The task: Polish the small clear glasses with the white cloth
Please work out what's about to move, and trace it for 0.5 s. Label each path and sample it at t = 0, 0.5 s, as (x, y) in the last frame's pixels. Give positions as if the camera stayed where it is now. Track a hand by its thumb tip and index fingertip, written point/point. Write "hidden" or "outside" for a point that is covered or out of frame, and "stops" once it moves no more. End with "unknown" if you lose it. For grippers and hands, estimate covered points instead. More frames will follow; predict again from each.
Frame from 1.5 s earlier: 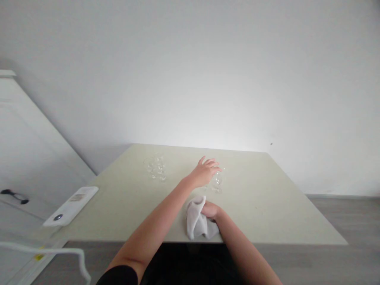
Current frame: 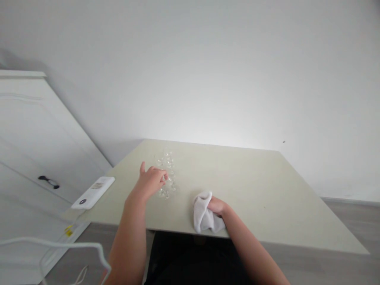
bunch of small clear glasses: (166, 186) (158, 179)
left hand: (163, 181)/(166, 181) (154, 174)/(157, 173)

